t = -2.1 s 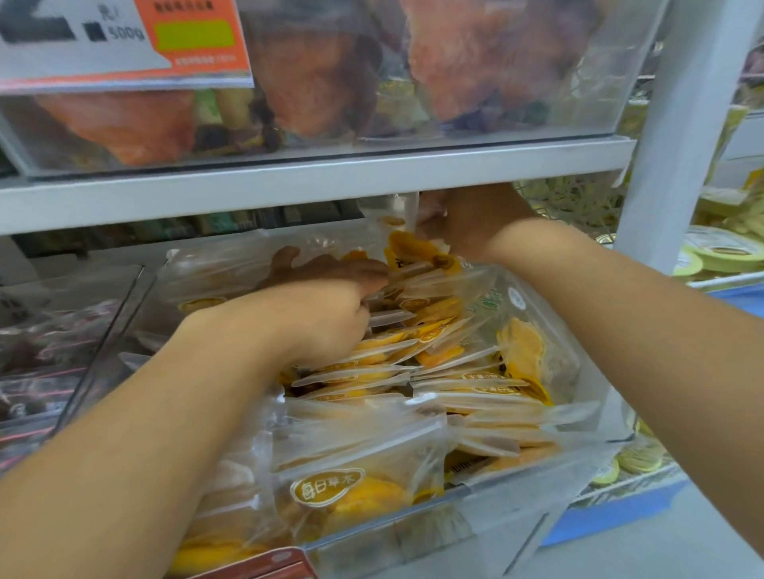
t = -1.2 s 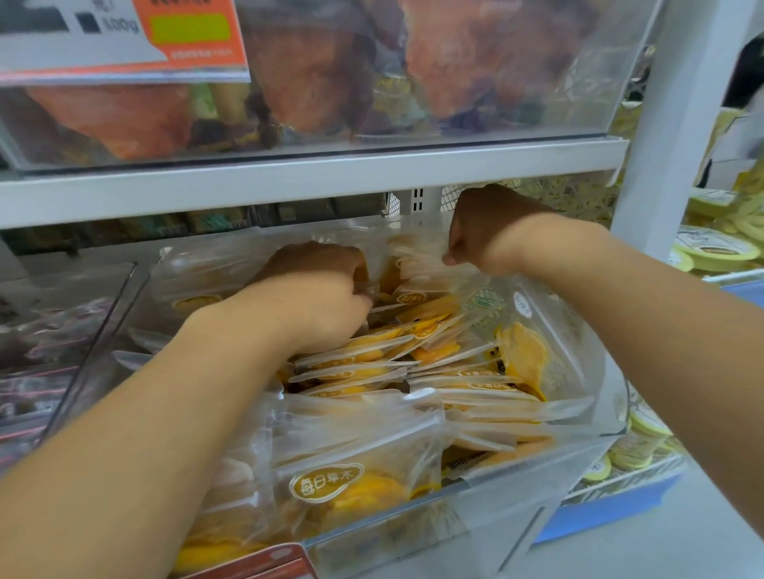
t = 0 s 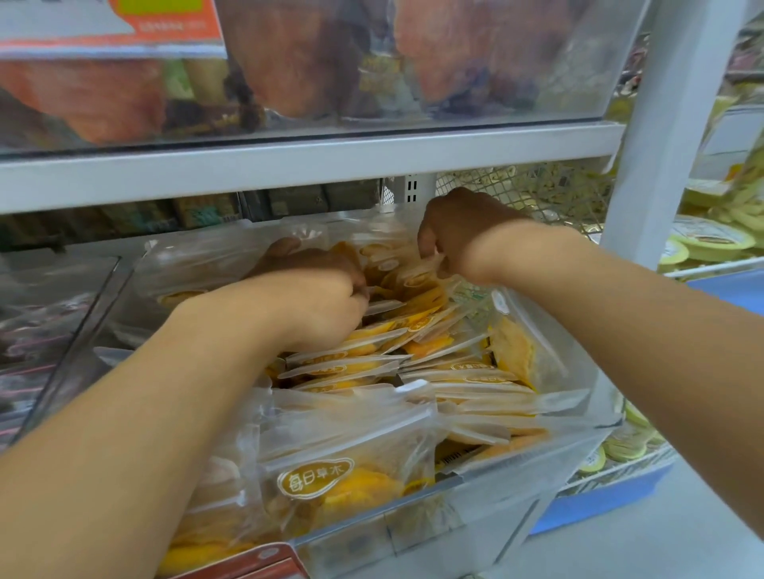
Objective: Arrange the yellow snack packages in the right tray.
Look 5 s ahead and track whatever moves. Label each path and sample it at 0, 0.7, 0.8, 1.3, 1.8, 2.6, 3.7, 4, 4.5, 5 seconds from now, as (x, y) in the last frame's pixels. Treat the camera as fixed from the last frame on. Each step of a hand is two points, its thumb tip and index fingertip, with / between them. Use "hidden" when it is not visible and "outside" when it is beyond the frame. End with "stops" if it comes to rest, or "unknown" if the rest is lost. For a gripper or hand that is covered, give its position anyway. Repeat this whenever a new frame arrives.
clear and yellow dried mango packet: hidden (355, 281) (352, 277) (370, 243) (457, 247) (432, 260) (399, 265) hidden hidden hidden
clear and yellow dried mango packet: hidden hidden hidden hidden hidden hidden (376, 311) (374, 283) (365, 281) (387, 284)
left hand: (369, 282)/(367, 297) (318, 261)/(344, 236) (306, 267)/(323, 238) (412, 249)/(396, 215) (455, 260)/(462, 261) (397, 261)/(382, 275) (381, 296)/(375, 297) (356, 244)/(356, 252) (404, 252)/(330, 233) (339, 328)/(340, 279)
right hand: (450, 258)/(436, 255) (411, 304)/(395, 274) (401, 285)/(381, 260) (396, 263)/(393, 251) (498, 257)/(486, 261) (485, 238)/(475, 252) (449, 286)/(433, 277) (456, 269)/(449, 273) (449, 267)/(449, 267) (456, 278)/(464, 264)

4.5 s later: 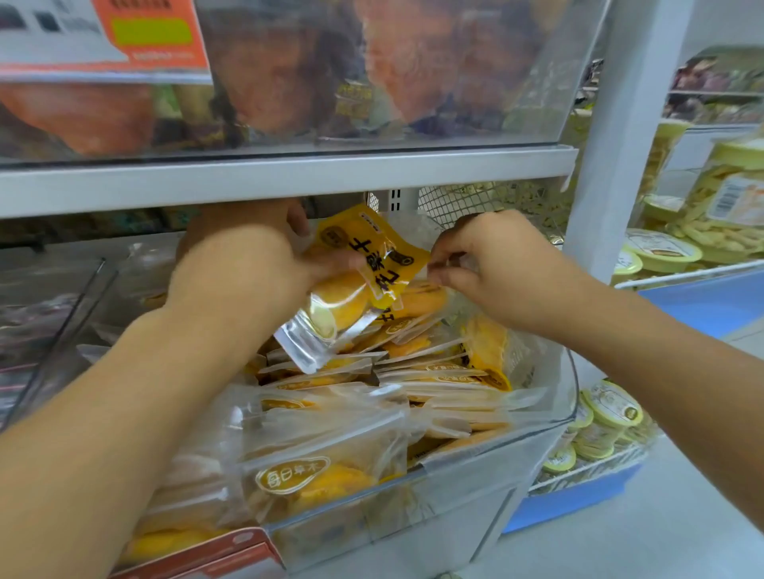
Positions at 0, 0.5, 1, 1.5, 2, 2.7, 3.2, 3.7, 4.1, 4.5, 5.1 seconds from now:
clear and yellow dried mango packet: (343, 286) (362, 289) (408, 360) (387, 313) (431, 313) (425, 337) (408, 337) (400, 338) hidden hidden hidden
left hand: (379, 260)/(311, 240) (315, 330)/(315, 284) (331, 337)/(334, 334) (379, 291)/(361, 273) (426, 298)/(423, 283) (387, 346)/(381, 327) (395, 326)/(384, 323) (388, 331)/(367, 328) (364, 336)/(387, 346) (429, 319)/(367, 336) (418, 306)/(400, 330)
right hand: (424, 274)/(424, 274) (429, 285)/(437, 271) (439, 293)/(424, 294) (430, 273)/(417, 276) (443, 301)/(451, 289) (449, 332)/(479, 331) (431, 333)/(441, 326) (424, 337)/(402, 311) (439, 254)/(414, 254) (424, 276)/(433, 283) (454, 424)/(399, 369)

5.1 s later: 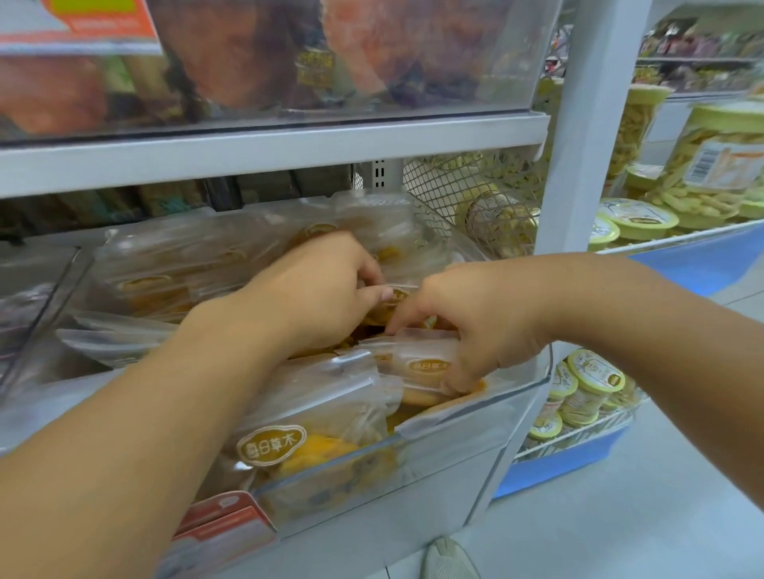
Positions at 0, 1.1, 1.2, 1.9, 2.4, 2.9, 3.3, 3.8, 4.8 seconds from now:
clear and yellow dried mango packet: hidden hidden hidden hidden hidden hidden hidden (498, 190) (466, 406)
clear and yellow dried mango packet: (424, 370) (424, 341) (424, 339) (438, 344) (432, 333) hidden hidden hidden hidden
clear and yellow dried mango packet: (439, 409) (439, 409) (439, 409) (439, 409) (429, 400) (440, 366) (444, 370) (441, 365) (444, 377)
left hand: (399, 282)/(382, 307) (403, 360)/(358, 303) (395, 349)/(349, 304) (435, 315)/(395, 317) (435, 295)/(401, 326) (430, 340)/(365, 325) (434, 346)/(409, 316) (430, 328)/(389, 303) (466, 366)/(442, 339)
right hand: (435, 394)/(382, 344) (408, 306)/(460, 271) (416, 315)/(463, 273) (436, 292)/(458, 283) (454, 395)/(453, 387) (454, 242)/(454, 248) (487, 248)/(472, 223) (616, 127)/(583, 126) (404, 395)/(411, 315)

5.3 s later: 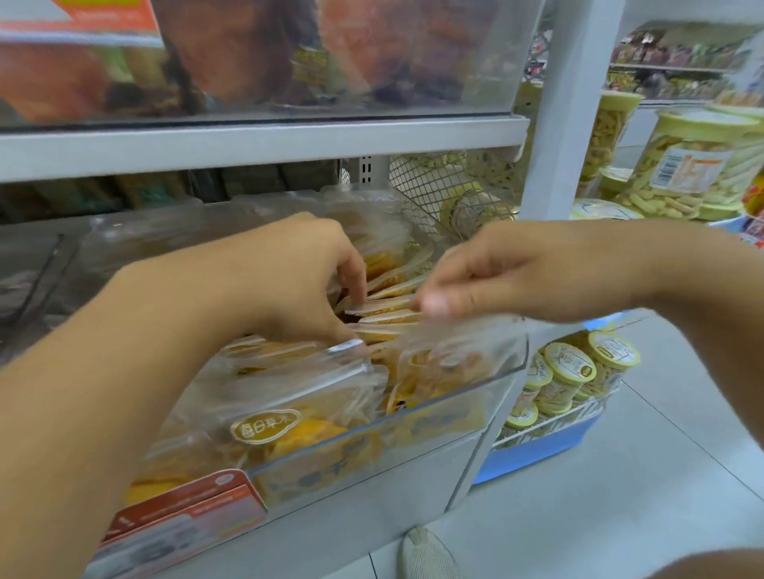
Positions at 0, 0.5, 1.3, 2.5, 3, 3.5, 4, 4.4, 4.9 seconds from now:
clear and yellow dried mango packet: (384, 334) (375, 323) (389, 312) (391, 312) (383, 313) (381, 311) (369, 319) stops
clear and yellow dried mango packet: hidden hidden hidden hidden hidden hidden (374, 284) (380, 288) (365, 271)
left hand: (383, 351)/(371, 309) (381, 295)/(372, 296) (374, 319)/(379, 295) (373, 299)/(370, 283) (320, 298)/(368, 269) (304, 308)/(308, 318) (353, 310)/(336, 310) (369, 319)/(371, 301) (361, 321)/(353, 289)
right hand: (410, 320)/(423, 313) (396, 334)/(392, 296) (422, 283)/(420, 262) (435, 293)/(431, 292) (403, 307)/(397, 309) (425, 316)/(404, 325) (398, 319)/(363, 279) (404, 310)/(361, 292) (410, 285)/(403, 266)

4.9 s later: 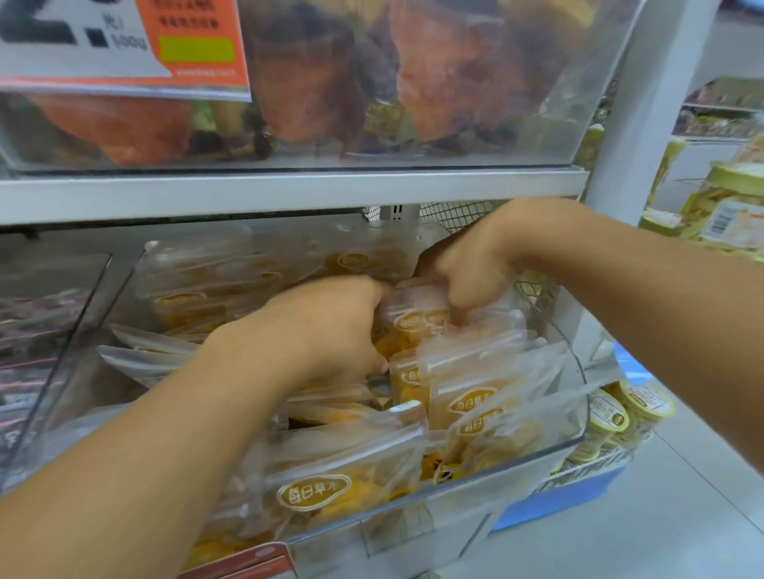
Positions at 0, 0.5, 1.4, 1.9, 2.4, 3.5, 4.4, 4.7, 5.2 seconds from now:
clear and yellow dried mango packet: (418, 320) (430, 332) (420, 334) (436, 327) (443, 331) stops
left hand: (398, 361)/(391, 327) (412, 341)/(412, 328) (400, 312)/(382, 301) unknown
right hand: (448, 325)/(440, 303) (434, 334)/(417, 272) (383, 313)/(390, 306) (382, 305)/(385, 282) (373, 289)/(381, 273) (423, 289)/(421, 294) (405, 276)/(406, 278) (410, 264)/(415, 259) (366, 270)/(368, 279)

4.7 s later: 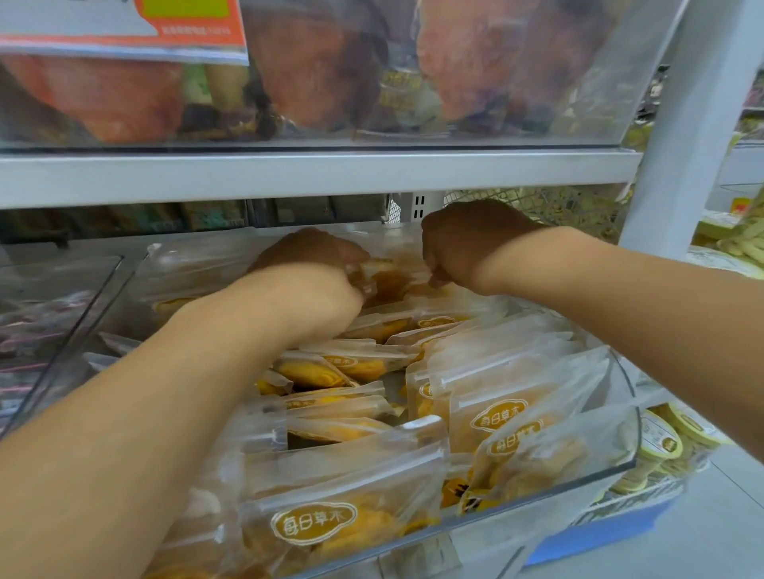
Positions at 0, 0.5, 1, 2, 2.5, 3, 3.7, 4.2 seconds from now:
clear and yellow dried mango packet: (392, 277) (389, 283) (416, 278) (429, 298) (413, 284) (420, 292) hidden hidden
left hand: (367, 284)/(374, 257) (380, 289)/(379, 246) (367, 297)/(385, 302) (386, 304)/(369, 307) (361, 307)/(365, 314) (349, 311)/(343, 312) (423, 353)/(409, 361) (480, 328)/(415, 360)
right hand: (431, 267)/(437, 262) (384, 273)/(386, 282) (425, 253)/(417, 272) (433, 315)/(419, 280) (396, 358)/(390, 352) (426, 313)/(462, 306) (515, 431)/(451, 321) (507, 439)/(536, 347)

